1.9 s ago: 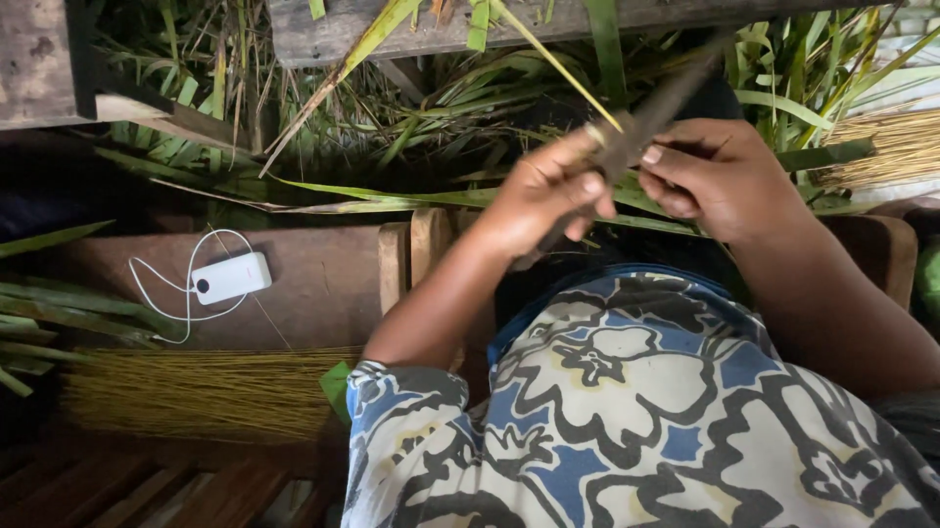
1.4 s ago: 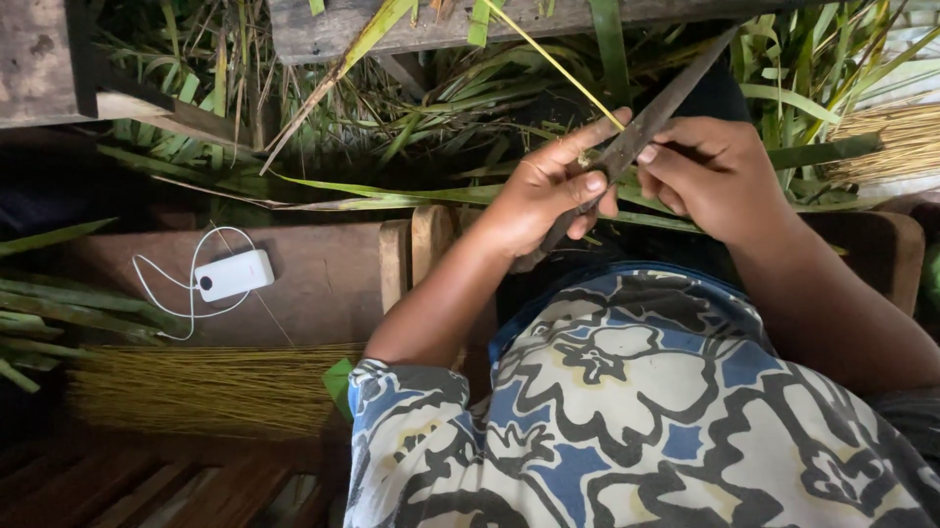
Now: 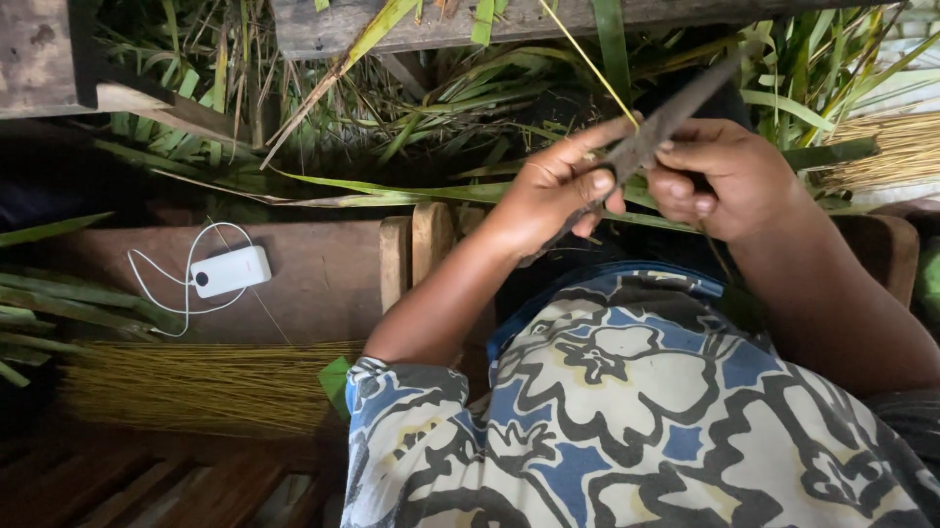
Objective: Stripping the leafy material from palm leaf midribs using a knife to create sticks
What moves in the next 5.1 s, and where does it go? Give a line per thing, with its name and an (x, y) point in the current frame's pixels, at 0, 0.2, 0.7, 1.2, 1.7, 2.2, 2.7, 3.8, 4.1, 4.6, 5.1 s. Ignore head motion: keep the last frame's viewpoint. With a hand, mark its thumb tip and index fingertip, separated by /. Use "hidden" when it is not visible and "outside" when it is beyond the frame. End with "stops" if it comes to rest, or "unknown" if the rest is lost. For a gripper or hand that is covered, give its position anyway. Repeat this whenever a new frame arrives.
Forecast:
long metal knife: (636, 151) (598, 125) (627, 144) (630, 144) (637, 156) (634, 146) (624, 147) (566, 107) (630, 152) (628, 149) (624, 143)
left hand: (608, 178)/(623, 119) (586, 165)/(598, 102) (602, 176)/(621, 117) (603, 172)/(619, 119) (610, 184)/(626, 118) (608, 175)/(621, 115) (603, 175)/(615, 117) (568, 142)/(566, 88) (607, 181)/(623, 124) (605, 180)/(619, 109) (601, 170)/(614, 109)
right hand: (663, 154)/(649, 165) (660, 155)/(651, 170) (642, 157)/(629, 160) (647, 154)/(632, 154) (641, 149)/(625, 166) (651, 146)/(644, 179) (638, 148)/(634, 171) (646, 160)/(629, 167) (638, 155)/(618, 155) (641, 157)/(629, 171) (648, 161)/(631, 161)

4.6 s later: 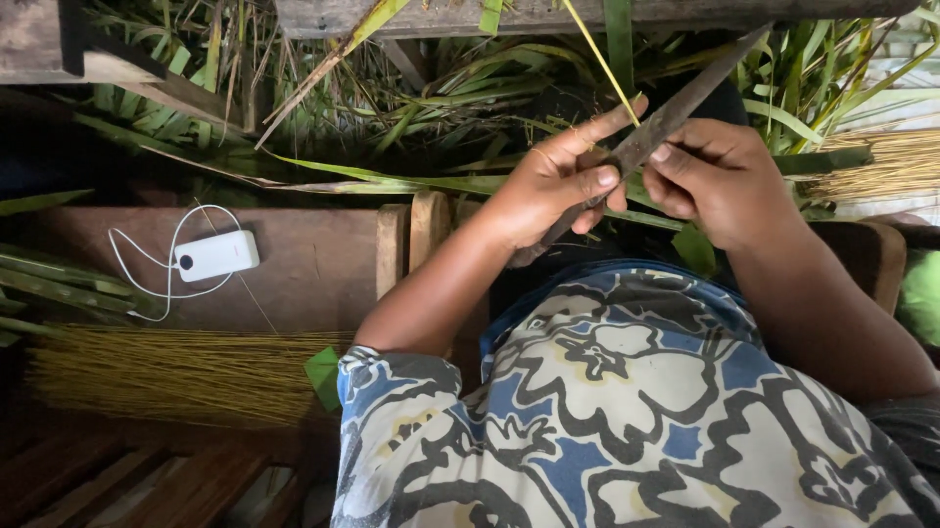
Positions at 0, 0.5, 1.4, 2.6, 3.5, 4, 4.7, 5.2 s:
long metal knife: (640, 144) (636, 138) (649, 155) (632, 143) (477, 95) (442, 78) (586, 106) (612, 127)
thin yellow palm midrib: (611, 73) (612, 73) (606, 80) (606, 91) (618, 101) (593, 91) (548, 73) (589, 83)
left hand: (616, 174)/(633, 104) (612, 164)/(627, 103) (620, 182)/(646, 125) (607, 173)/(634, 117) (480, 82)/(474, 43) (452, 79)/(433, 46) (576, 137)/(578, 84) (597, 158)/(604, 96)
right hand: (653, 153)/(640, 166) (658, 158)/(642, 156) (654, 156)/(639, 172) (665, 193)/(693, 199) (804, 235)/(819, 257) unknown

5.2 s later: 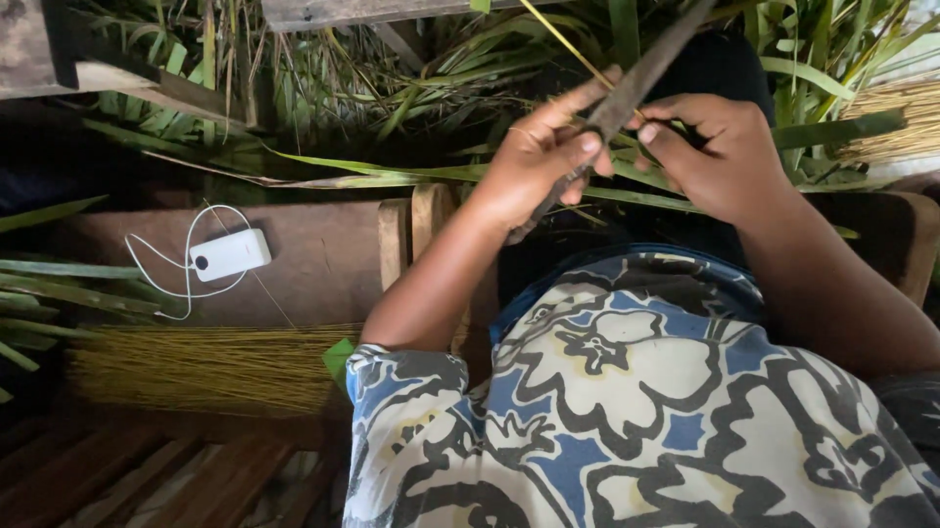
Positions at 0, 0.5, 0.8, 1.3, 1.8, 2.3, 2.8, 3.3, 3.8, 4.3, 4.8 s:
long metal knife: (614, 111) (625, 112) (597, 96) (509, 92) (547, 82) (641, 151) (593, 109) (469, 82) (366, 75) (619, 124) (621, 129)
thin yellow palm midrib: (587, 65) (593, 60) (592, 67) (589, 84) outside outside outside (489, 13) outside outside (574, 36)
left hand: (598, 146)/(604, 78) (603, 139)/(617, 81) (583, 124)/(596, 67) (518, 85)/(517, 32) (544, 106)/(543, 68) (624, 179)/(642, 112) (582, 135)/(591, 72) (468, 74)/(455, 32) (359, 55)/(336, 29) (599, 151)/(605, 75) (606, 159)/(620, 90)
right hand: (642, 130)/(630, 123) (639, 122)/(621, 128) (643, 130)/(623, 129) (666, 164)/(643, 172) (758, 113)/(744, 113) (664, 133)/(668, 132) (660, 141)/(662, 131) (811, 132)/(789, 111) outside (694, 103)/(686, 90) (645, 114)/(637, 130)

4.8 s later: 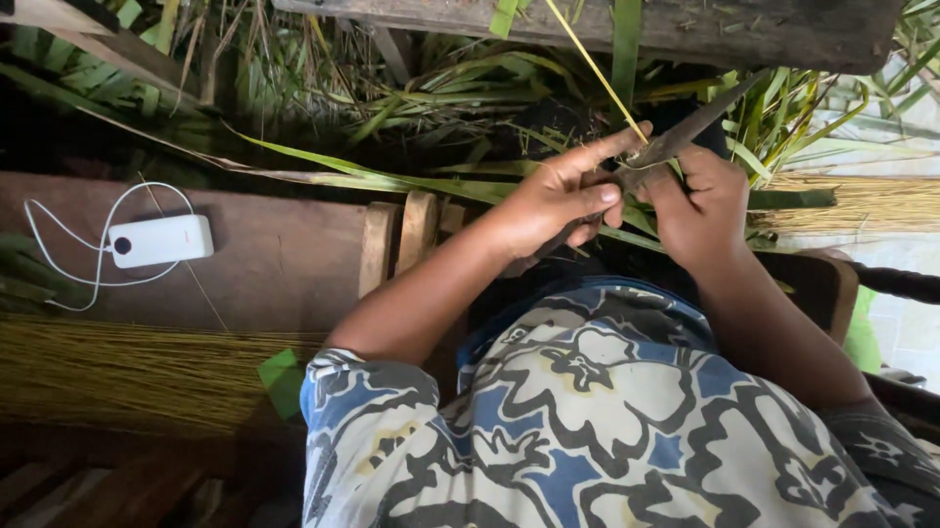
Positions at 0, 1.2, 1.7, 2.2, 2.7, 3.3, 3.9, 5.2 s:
long metal knife: (634, 169) (557, 109) (476, 90) (633, 174) (619, 159) (577, 121) (561, 109) (454, 69)
thin yellow palm midrib: (599, 76) (575, 93) (714, 55) (544, 56) (548, 71) (541, 74) (531, 70) hidden
left hand: (617, 194)/(638, 133) (548, 140)/(557, 81) (486, 91)/(480, 58) (617, 202)/(634, 133) (602, 189)/(622, 123) (562, 158)/(572, 91) (549, 147)/(554, 82) (453, 84)/(446, 36)
right hand: (653, 159)/(644, 172) (686, 202)/(671, 193) (813, 193)/(802, 172) (669, 160)/(676, 152) (671, 164)/(669, 143) (741, 159)/(737, 147) (814, 164)/(809, 154) unknown

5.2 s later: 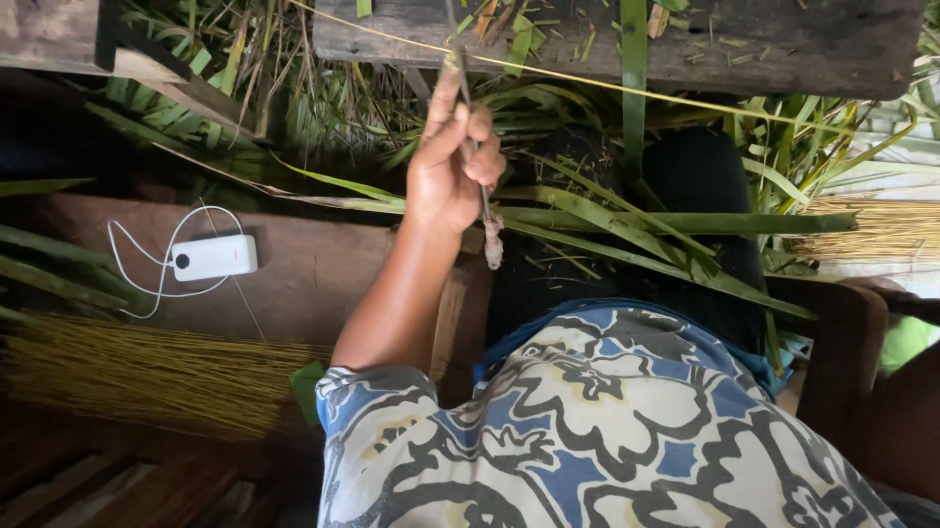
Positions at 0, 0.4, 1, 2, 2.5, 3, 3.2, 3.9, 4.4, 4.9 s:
long metal knife: (466, 103) (513, 136) (644, 203) (624, 190) (578, 167) (624, 188) (616, 184) (615, 188) (638, 220) (578, 161)
thin yellow palm midrib: hidden hidden (571, 108) (558, 119) (569, 123) (567, 109) (562, 109) (570, 112) (571, 132) (621, 148)
left hand: (465, 116)/(459, 75) (515, 146)/(515, 103) (626, 225)/(645, 168) (606, 210)/(625, 159) (571, 185)/(585, 132) (606, 212)/(621, 167) (601, 204)/(616, 160) (602, 205)/(615, 165) (628, 236)/(637, 188) (572, 180)/(580, 131)

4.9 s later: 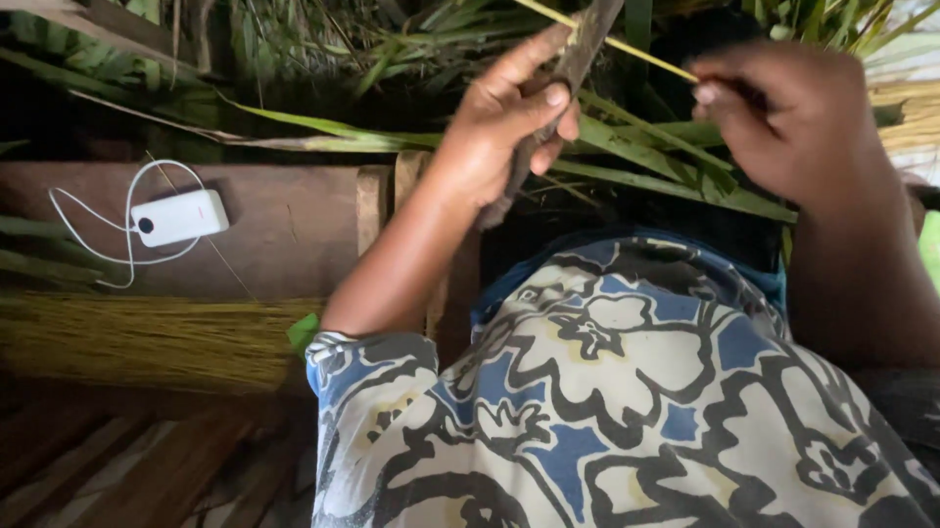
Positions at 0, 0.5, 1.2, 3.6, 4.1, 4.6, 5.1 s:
long metal knife: (570, 70) (576, 76) (500, 71) (374, 20) (351, 27) (613, 98) (651, 132)
thin yellow palm midrib: (624, 47) (637, 49) (672, 50) hidden hidden hidden (683, 117)
left hand: (564, 97)/(571, 28) (563, 104)/(579, 33) (503, 55)/(500, 1) outside outside (591, 137)/(610, 60) (628, 172)/(651, 81)
right hand: (700, 89)/(696, 67) (665, 68)/(660, 57) (738, 76)/(730, 71) unknown

